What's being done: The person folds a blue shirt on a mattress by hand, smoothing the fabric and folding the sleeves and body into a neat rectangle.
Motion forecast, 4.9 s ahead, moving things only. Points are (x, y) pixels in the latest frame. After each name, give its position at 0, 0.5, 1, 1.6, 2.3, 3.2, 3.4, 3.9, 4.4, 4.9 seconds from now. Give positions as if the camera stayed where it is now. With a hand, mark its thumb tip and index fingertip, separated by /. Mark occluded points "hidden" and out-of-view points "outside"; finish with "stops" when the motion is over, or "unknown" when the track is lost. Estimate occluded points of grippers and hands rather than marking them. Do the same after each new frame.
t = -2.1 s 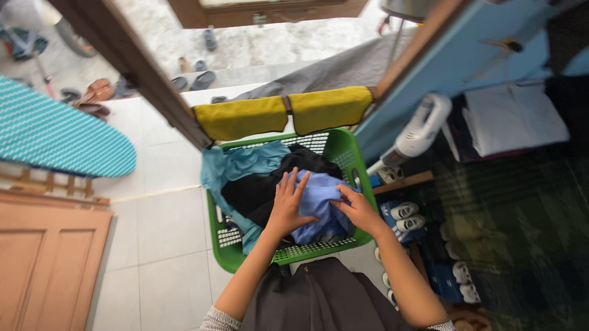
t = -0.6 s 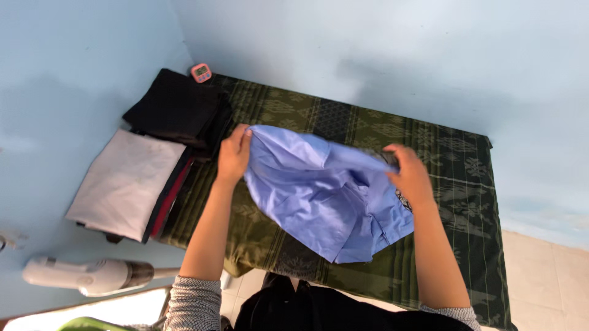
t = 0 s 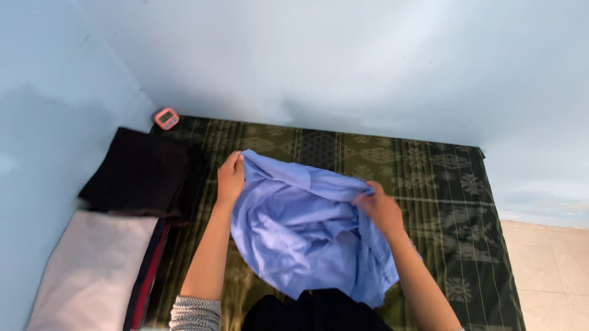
blue short-sleeved shirt: (311, 228) (312, 199) (316, 192) (317, 194) (325, 202) (320, 239) (320, 238) (320, 238) (314, 232) (315, 226)
left hand: (242, 157)/(246, 156) (243, 108)/(249, 107) (254, 170)/(248, 157) (239, 222)/(228, 220) (253, 261)/(255, 257) (202, 327)/(193, 318) (204, 311)/(194, 301) (216, 240)/(209, 232) (226, 179)/(222, 174) (236, 153)/(235, 157)
right hand: (359, 201)/(368, 184) (384, 170)/(380, 169) (378, 191)/(384, 181) (427, 235)/(429, 224) (322, 297)/(318, 283) outside (351, 309)/(349, 298) (327, 245)/(324, 239) (315, 164)/(314, 156) (327, 158)/(331, 156)

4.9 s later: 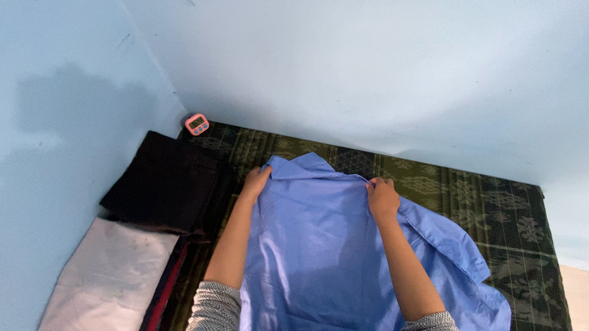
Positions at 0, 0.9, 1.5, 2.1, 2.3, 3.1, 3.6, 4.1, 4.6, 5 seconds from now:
blue short-sleeved shirt: (345, 253) (339, 244) (349, 238) (349, 243) (349, 243) (345, 240) (347, 260) (340, 236) (351, 255) (352, 251)
left hand: (270, 168)/(268, 172) (308, 179)/(306, 170) (324, 175)/(321, 155) (284, 229)/(283, 214) (224, 276)/(221, 266) (231, 295)/(218, 298) outside/(203, 325) (308, 308)/(302, 280) (370, 277)/(361, 259) (402, 286)/(390, 259)
right hand: (368, 184)/(372, 182) (395, 215)/(406, 206) (403, 191)/(409, 178) (410, 246)/(411, 233) (400, 279)/(398, 264) (363, 317)/(361, 301) (381, 321)/(386, 308) (462, 311)/(487, 300) outside/(465, 324) (512, 324)/(503, 317)

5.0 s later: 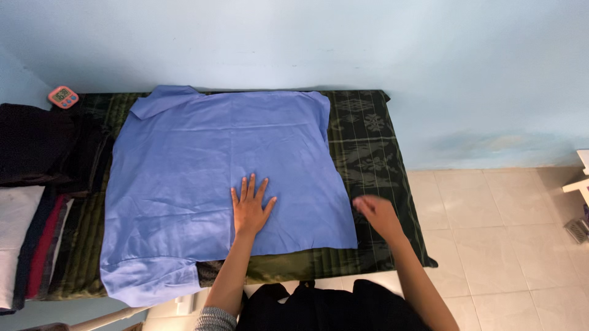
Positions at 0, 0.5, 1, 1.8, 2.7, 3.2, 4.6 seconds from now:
left hand: (275, 199)/(264, 180) (270, 196)/(258, 181) (270, 196)/(259, 181) (270, 196)/(261, 179) (265, 172)/(255, 155) (265, 171)/(255, 154) (264, 165)/(255, 154)
right hand: (358, 203)/(357, 202) (326, 143)/(328, 142) (318, 150)/(313, 147) (344, 152)/(348, 146) (305, 144)/(311, 144) (323, 149)/(332, 145) (334, 149)/(337, 123)

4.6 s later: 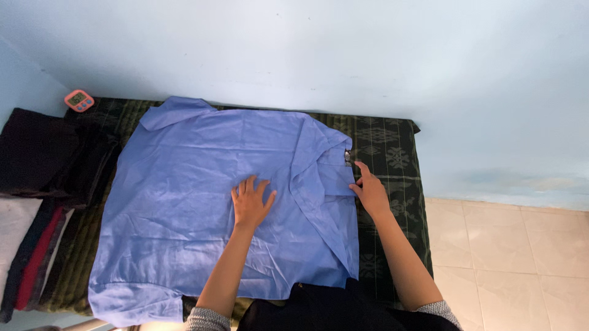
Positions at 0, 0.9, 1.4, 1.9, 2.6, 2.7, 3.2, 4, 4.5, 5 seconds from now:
blue short-sleeved shirt: (232, 202) (233, 201) (233, 202) (231, 200) (231, 200) (231, 200) (231, 200) (221, 202) (230, 187) (230, 182)
left hand: (273, 194)/(265, 181) (277, 180)/(270, 161) (276, 180)/(269, 161) (275, 181)/(269, 162) (272, 232)/(266, 210) (268, 236)/(262, 213) (182, 247)/(168, 229) (104, 276)/(98, 273) (106, 210)/(110, 195) (101, 223)/(99, 211)
right hand: (350, 187)/(356, 160) (325, 147)/(329, 139) (336, 131)/(339, 132) (327, 145)/(339, 126) (328, 234)/(340, 210) (332, 234)/(346, 211) (310, 255)/(311, 236) (203, 285)/(207, 277) (214, 226)/(220, 220) (230, 215)/(233, 212)

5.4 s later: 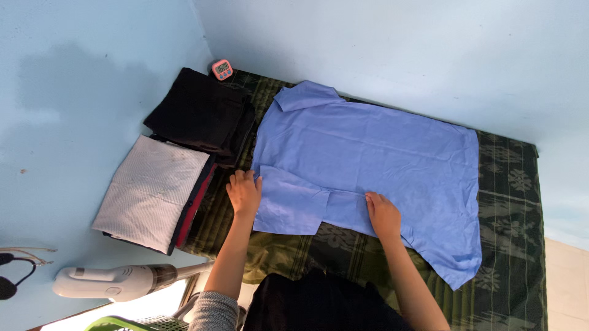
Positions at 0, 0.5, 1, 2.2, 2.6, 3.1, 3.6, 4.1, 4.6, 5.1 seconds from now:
blue short-sleeved shirt: (364, 170) (362, 172) (359, 166) (359, 172) (365, 171) (365, 169) (372, 170) (371, 168) (371, 168) (377, 168)
left hand: (259, 178)/(251, 173) (255, 163)/(252, 162) (235, 172)/(234, 171) (312, 195)/(308, 172) (355, 207)/(357, 196) (352, 191)/(352, 185) (351, 189)/(350, 186) (350, 180)/(349, 176) (341, 182)/(337, 169) (342, 183)/(336, 168)
right hand: (367, 197)/(368, 195) (369, 189)/(374, 189) (369, 184)/(376, 184) (367, 197)/(374, 192) (422, 237)/(426, 219) (455, 240)/(453, 230) (488, 217)/(485, 212) (479, 218)/(481, 215) (470, 215)/(482, 212) (481, 219)/(490, 211)

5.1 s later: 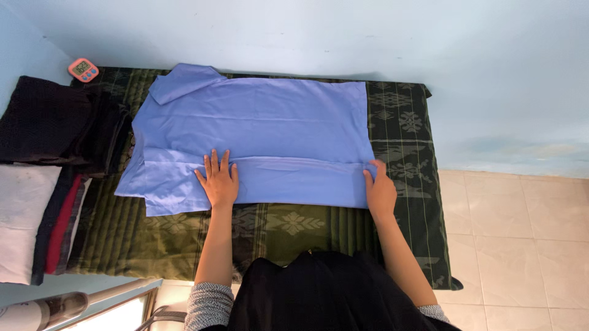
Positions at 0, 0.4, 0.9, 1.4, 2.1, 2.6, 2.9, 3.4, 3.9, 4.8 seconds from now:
blue short-sleeved shirt: (250, 143) (251, 146) (249, 147) (249, 147) (249, 147) (249, 147) (249, 147) (236, 154) (241, 149) (238, 150)
left hand: (234, 166)/(226, 152) (228, 163)/(224, 161) (275, 176)/(272, 159) (282, 182)/(278, 161) (283, 182)/(279, 162) (191, 190)/(184, 178) (165, 202)/(148, 187) (162, 190)/(154, 191) (165, 160)/(164, 158) (168, 184)/(162, 167)
right hand: (365, 171)/(374, 161) (368, 166)/(372, 165) (308, 183)/(312, 164) (340, 181)/(354, 160) (345, 183)/(354, 163) (291, 192)/(296, 169) (294, 191)/(299, 169) (209, 187)/(215, 169) (217, 169)/(218, 159) (195, 216)/(191, 187)

